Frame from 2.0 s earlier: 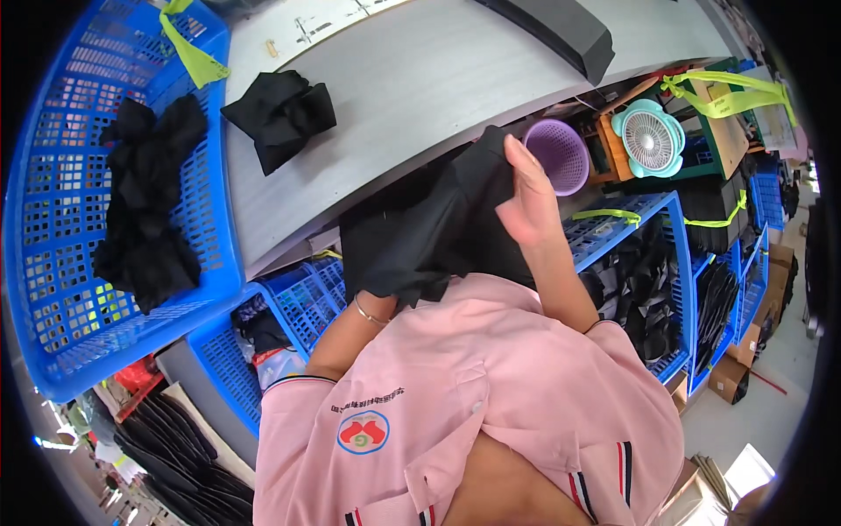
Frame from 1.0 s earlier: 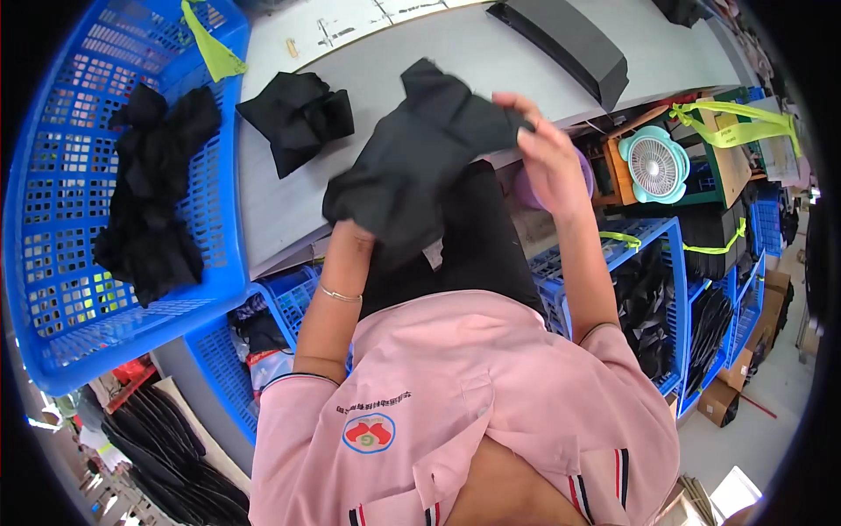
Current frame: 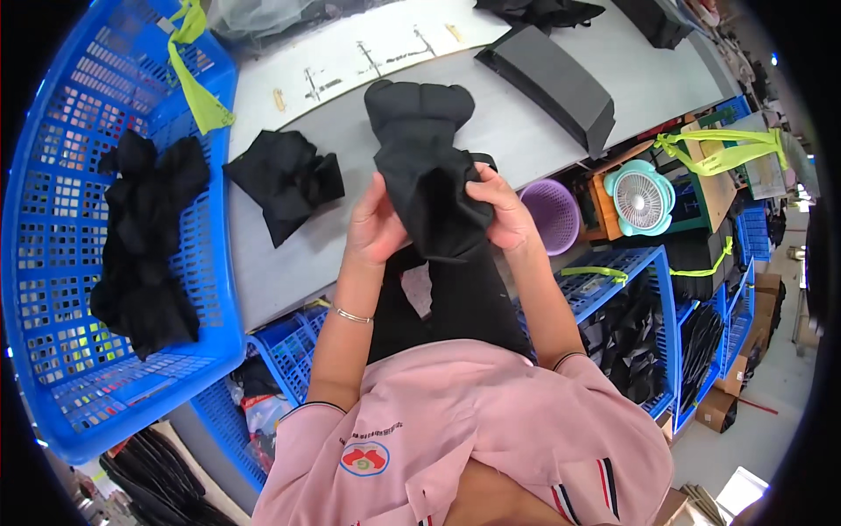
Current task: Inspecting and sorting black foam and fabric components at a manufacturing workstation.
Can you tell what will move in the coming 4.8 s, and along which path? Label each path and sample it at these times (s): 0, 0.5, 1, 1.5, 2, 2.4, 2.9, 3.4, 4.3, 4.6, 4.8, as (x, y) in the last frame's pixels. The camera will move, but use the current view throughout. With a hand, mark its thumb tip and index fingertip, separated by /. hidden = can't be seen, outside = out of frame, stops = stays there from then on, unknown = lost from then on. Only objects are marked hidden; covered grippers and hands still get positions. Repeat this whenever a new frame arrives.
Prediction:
black fabric sleeve with loop: (427, 164) (402, 131) (395, 123) (395, 123) (395, 123) (395, 123) (395, 123) (411, 102) (449, 165) (481, 183) (495, 177)
dark gray foam sheet: (555, 82) (555, 82) (555, 82) (547, 72) (509, 205) (499, 261) (454, 243) (454, 214) (459, 264) (478, 264) (496, 259)
left hand: (370, 174)/(409, 152) (388, 177)/(369, 169) (363, 176)/(332, 154) (398, 227)/(385, 204) (481, 240)/(515, 250) (477, 262)/(529, 242) (445, 242)/(441, 215) (391, 176)/(397, 144) (434, 284)/(469, 261) (464, 260)/(448, 210) (464, 262)/(471, 218)
right hand: (467, 185)/(455, 163) (463, 163)/(466, 155) (482, 143)/(493, 123) (564, 104)/(565, 91) (496, 275)/(504, 267) (510, 319)/(508, 318) (493, 295)/(491, 272) (484, 250)/(481, 224) (467, 208)/(472, 183) (511, 202)/(489, 183) (521, 210)/(493, 190)

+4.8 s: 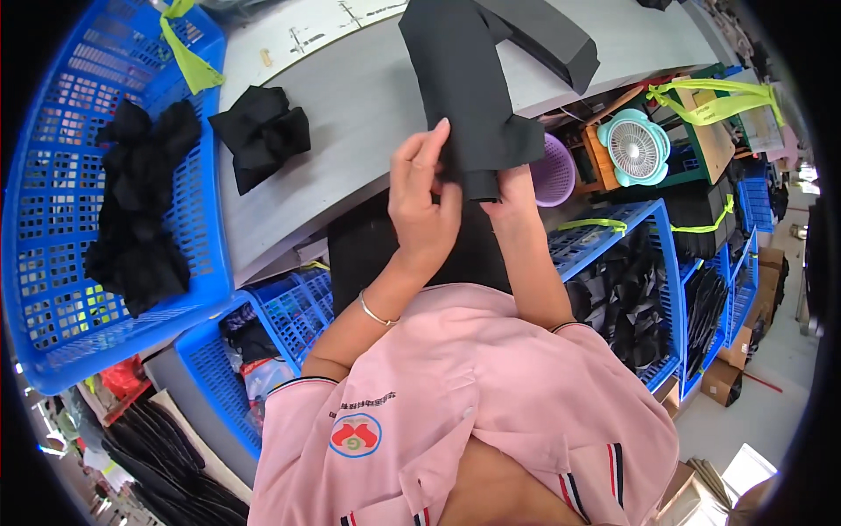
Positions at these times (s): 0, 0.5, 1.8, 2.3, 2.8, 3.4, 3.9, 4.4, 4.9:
black fabric sleeve with loop: (467, 92) (457, 98) (441, 76) (431, 93) (417, 97) (422, 133) (459, 193) (565, 241) hidden
left hand: (443, 178)/(443, 125) (450, 188)/(461, 136) (427, 183)/(435, 180) (431, 193)/(431, 188) (395, 182)/(398, 174) (381, 122)/(357, 113) (415, 162)/(426, 158) (474, 199)/(477, 186) (285, 184)/(264, 172)
right hand: (498, 125)/(470, 113) (504, 136)/(475, 120) (415, 153)/(414, 130) (411, 152)/(416, 137) (397, 158)/(410, 159) (413, 206)/(419, 204) (493, 196)/(505, 162) (593, 245)/(592, 242) (601, 245)/(602, 240)

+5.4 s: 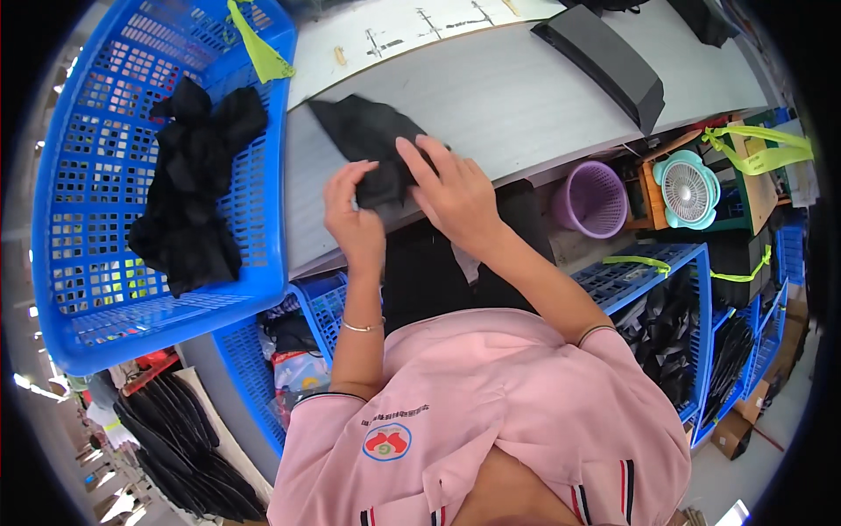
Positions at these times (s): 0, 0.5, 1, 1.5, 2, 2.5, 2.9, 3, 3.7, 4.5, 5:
black fabric sleeve with loop: (374, 145) (431, 134) (484, 161) (520, 182) (451, 172) (466, 228) (489, 264) (532, 271) (432, 243) (446, 228) (414, 147)
left hand: (363, 191)/(365, 164) (433, 169)/(430, 157) (542, 265)/(552, 251) (539, 256)/(540, 249) (388, 98)/(395, 108) (449, 128)/(453, 122) (462, 214)/(490, 212) (473, 227)/(500, 220) (448, 246)/(462, 224) (440, 223)/(442, 196) (396, 197)/(413, 181)
right hand: (427, 178)/(411, 149) (484, 178)/(496, 160) (484, 182)/(478, 171) (476, 124)/(477, 115) (488, 259)/(481, 246) (492, 165)/(517, 130) (465, 166)/(461, 181) (478, 205)/(476, 216) (479, 215)/(478, 206) (506, 198)/(497, 163) (500, 125)/(498, 112)

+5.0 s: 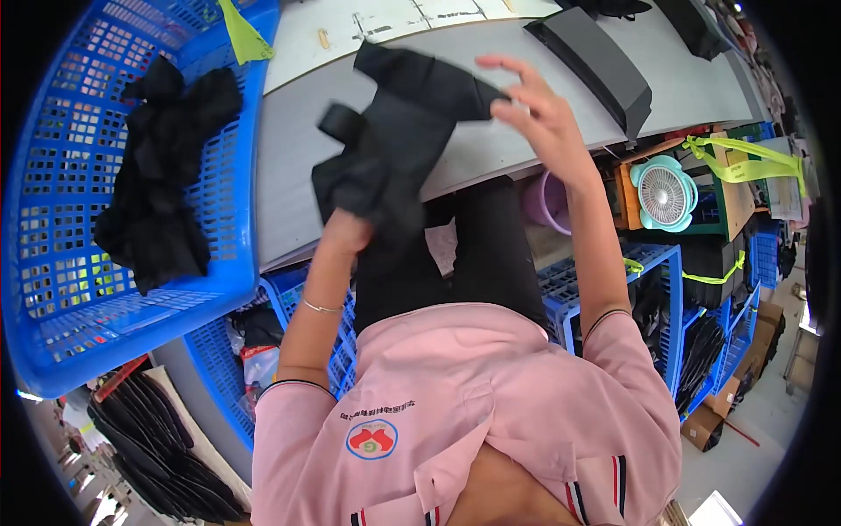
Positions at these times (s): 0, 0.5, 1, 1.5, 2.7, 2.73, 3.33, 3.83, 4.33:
black fabric sleeve with loop: (397, 138) (404, 114) (452, 109) (447, 73) stops
dark gray foam sheet: (597, 63) (597, 63) (597, 63) (597, 63) (589, 55) (592, 56) (541, 180) (511, 207) (483, 191)
left hand: (373, 189)/(390, 173) (363, 126)/(362, 113) (419, 122)/(445, 115) (433, 116)/(424, 90) (420, 164)/(406, 137) (426, 170)/(415, 143) (500, 202)/(542, 224) (537, 227)/(544, 206) (425, 159)/(419, 134)
right hand: (491, 122)/(490, 108) (453, 140)/(436, 135) (477, 141)/(461, 123) (491, 114)/(499, 107) (611, 84)/(613, 76) (614, 83)/(614, 74) (520, 243)/(527, 236) (546, 279)/(550, 279) (518, 233)/(520, 205)

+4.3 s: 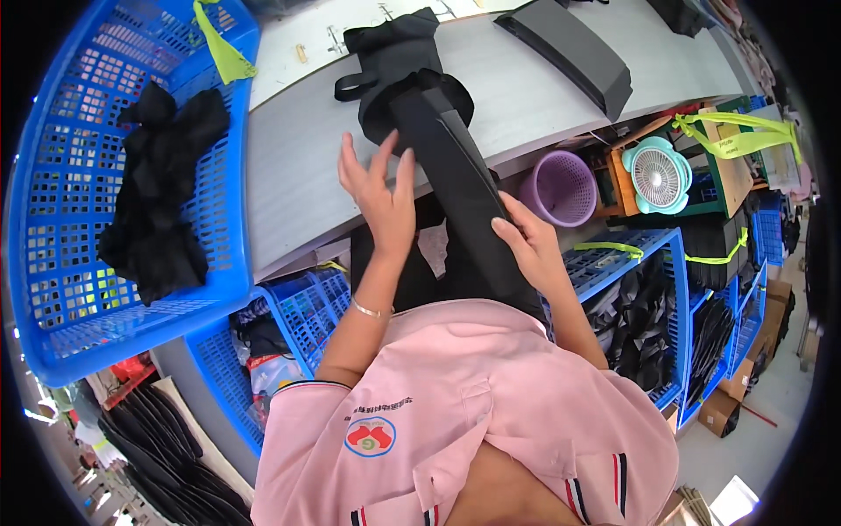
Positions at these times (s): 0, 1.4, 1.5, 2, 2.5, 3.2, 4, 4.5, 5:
black fabric sleeve with loop: (398, 68) (490, 118) (485, 118) (472, 124) (464, 120) (454, 100) (437, 94) (442, 108) (433, 140)
dark gray foam sheet: (460, 184) (506, 212) (505, 209) (486, 204) (447, 211) hidden hidden hidden hidden
left hand: (399, 159)/(391, 135) (466, 199)/(481, 151) (469, 204)/(483, 155) (460, 214)/(466, 164) (446, 215)/(430, 157) (426, 194)/(438, 189) (420, 159)/(385, 140) (421, 147)/(438, 121) (418, 98)/(406, 64)
right hand: (498, 222)/(498, 195) (515, 146)/(492, 134) (514, 145)/(492, 134) (504, 143)/(478, 136) (495, 142)/(471, 128) (437, 163)/(438, 140) (416, 151)/(422, 145) (436, 171)/(434, 164) (461, 208)/(474, 181)

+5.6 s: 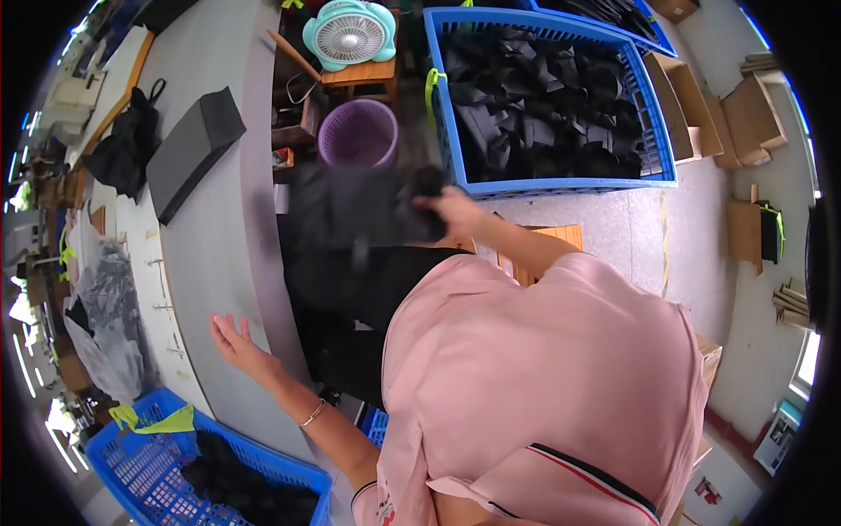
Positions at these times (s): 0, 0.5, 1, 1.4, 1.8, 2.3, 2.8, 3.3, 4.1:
black fabric sleeve with loop: (361, 217) (541, 138) hidden hidden hidden hidden hidden hidden hidden
black fabric sleeve: hidden (217, 453) (217, 453) (217, 453) (216, 446) (229, 423) (242, 390) (244, 370) (229, 353)
crumpled black fabric sleeve: hidden hidden hidden (233, 484) (233, 484) (224, 464) (227, 441) stops
left hand: (218, 320)/(213, 315) (254, 326)/(245, 318) (263, 324)/(252, 318) (260, 339)/(251, 335) (225, 436)/(225, 444) (259, 413)/(260, 419) (261, 435)/(255, 442) (265, 408)/(264, 422) (307, 331)/(299, 328)
right hand: (415, 199)/(411, 196) (527, 142)/(531, 151) (471, 170)/(479, 173) (486, 156)/(488, 154) (407, 188)/(419, 181) outside (250, 519)/(242, 516) (256, 372)/(249, 370) (233, 354)/(229, 351)

